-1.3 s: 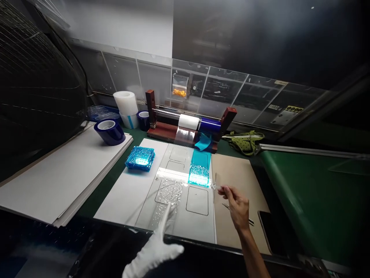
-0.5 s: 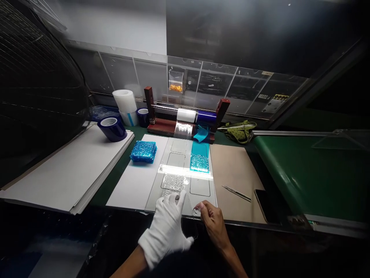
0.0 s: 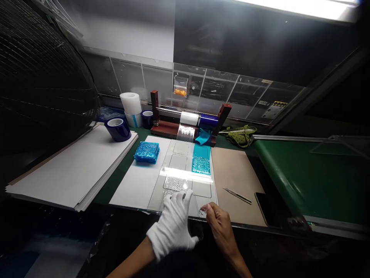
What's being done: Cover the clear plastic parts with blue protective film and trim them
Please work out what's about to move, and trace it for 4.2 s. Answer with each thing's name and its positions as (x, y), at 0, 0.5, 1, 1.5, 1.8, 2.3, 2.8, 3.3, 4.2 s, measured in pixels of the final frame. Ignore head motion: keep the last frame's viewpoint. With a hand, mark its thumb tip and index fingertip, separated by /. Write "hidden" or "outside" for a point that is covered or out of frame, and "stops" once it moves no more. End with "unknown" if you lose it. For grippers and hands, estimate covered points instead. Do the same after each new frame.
metal craft knife: (238, 196) (238, 196) (238, 196) (238, 196) (238, 196) (237, 194) (226, 212) (212, 236) (214, 244)
clear rectangular plastic part: (186, 216) (188, 214) (195, 216) (196, 204) (198, 203) (195, 210) (201, 222) (205, 238) (202, 240)
small clear plastic sprue: (203, 211) (201, 205) (235, 213) outside hidden hidden hidden hidden hidden
left hand: (197, 237)/(192, 192) (195, 231)/(186, 194) (193, 236)/(192, 191) (200, 215)/(200, 194) (201, 213)/(200, 191) (197, 225)/(197, 194) (208, 257)/(201, 192) outside/(209, 204) outside/(212, 207)
right hand: (204, 205)/(200, 215) (202, 203)/(200, 213) (240, 207)/(230, 208) (317, 273)/(310, 276) (362, 263)/(354, 264) (233, 186)/(234, 185) (227, 208)/(217, 212) outside/(205, 240) outside/(211, 258)

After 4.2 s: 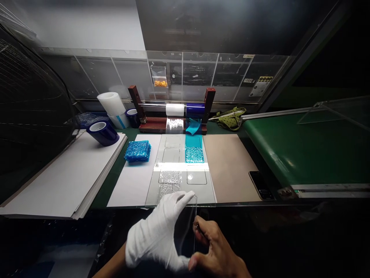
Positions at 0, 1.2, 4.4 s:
metal craft knife: (198, 229) (241, 182) hidden
clear rectangular plastic part: (186, 227) (165, 213) (169, 175)
left hand: (194, 270)/(195, 195) (181, 213)/(168, 182) unknown
right hand: (185, 271)/(198, 241) (234, 210)/(234, 210) (198, 148)/(201, 147)

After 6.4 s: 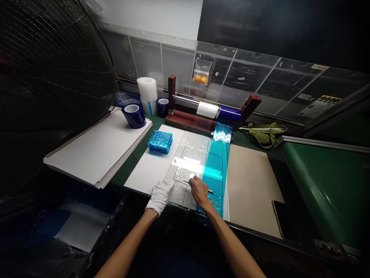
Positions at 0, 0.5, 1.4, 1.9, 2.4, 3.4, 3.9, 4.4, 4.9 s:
metal craft knife: (198, 187) (192, 182) (217, 203) (242, 212) (258, 223) (199, 162) (207, 165) (216, 180) (207, 190)
clear rectangular plastic part: (184, 174) (184, 174) (184, 174) (190, 173) (213, 182) stops
left hand: (171, 190)/(171, 183) (171, 199)/(172, 184) (172, 197)/(176, 190) (197, 170)/(194, 172) (221, 170)/(215, 171) (176, 166)/(182, 161) (177, 166)/(179, 160) (177, 170)/(173, 166) (182, 182)/(180, 175)
right hand: (192, 182)/(190, 185) (187, 178)/(186, 183) (215, 199)/(213, 201) (243, 211)/(239, 213) (257, 220)/(254, 223) (193, 159)/(191, 162) (201, 162)/(199, 165) (211, 175)/(210, 177) (203, 187)/(202, 189)

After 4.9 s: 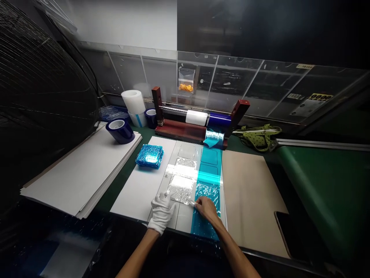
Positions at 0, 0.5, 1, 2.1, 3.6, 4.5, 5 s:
metal craft knife: (201, 207) (201, 204) (231, 209) (244, 221) (237, 253) (226, 200) (226, 198)
clear rectangular plastic part: (206, 201) (206, 201) (206, 201) (206, 201) (208, 233) (208, 198) (208, 197)
clear rectangular plastic part: (181, 188) (181, 188) (193, 162) (211, 172) (209, 198) (210, 173) (210, 173)
blue protective film strip: (208, 191) (208, 191) (208, 191) (208, 191) (209, 198) (210, 179) (210, 179)
left hand: (174, 202)/(172, 193) (169, 189)/(171, 187) (196, 163)/(193, 164) unknown
right hand: (197, 204)/(196, 206) (197, 204)/(198, 206) (231, 209)/(229, 212) (234, 212)/(230, 214) (226, 244)/(227, 252) (221, 201)/(220, 202) (220, 200)/(221, 202)

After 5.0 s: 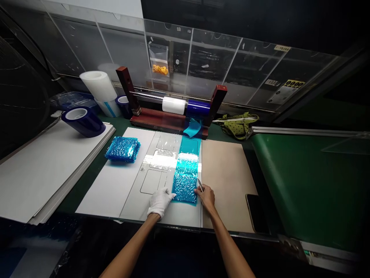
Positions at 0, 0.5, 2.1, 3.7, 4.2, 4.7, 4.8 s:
metal craft knife: (202, 188) (198, 173) (195, 202) (177, 177) (178, 175) (229, 199) (229, 201)
clear rectangular plastic part: (185, 188) (186, 189) (184, 197) (109, 198) stops
blue protective film strip: (187, 170) (188, 158) stops
clear film strip: (165, 151) (165, 151) (165, 151) (163, 158) (161, 156) (153, 180) (150, 188)
left hand: (174, 194)/(168, 196) (185, 196)/(179, 177) (173, 213)/(169, 187) (167, 171)/(167, 160) (163, 163)/(168, 157) (143, 195)/(159, 190) (141, 206)/(157, 200)
right hand: (196, 190)/(198, 191) (189, 171)/(187, 173) (184, 199)/(188, 203) (178, 179)/(176, 179) (177, 177)/(178, 177) (217, 198)/(220, 194) (213, 205)/(216, 199)

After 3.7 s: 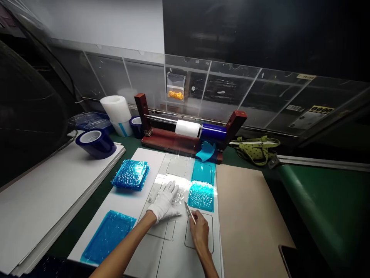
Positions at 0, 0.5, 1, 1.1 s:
metal craft knife: (191, 215) (193, 213) (261, 255) (261, 258)
clear film strip: (175, 188) (173, 186) (165, 221) (161, 231)
left hand: (179, 204)/(178, 189) (174, 193)/(181, 186) (151, 240)/(171, 234) (147, 256)/(167, 250)
right hand: (192, 217)/(190, 216) (191, 216)/(192, 214) (244, 251)/(246, 242) (240, 263)/(241, 251)

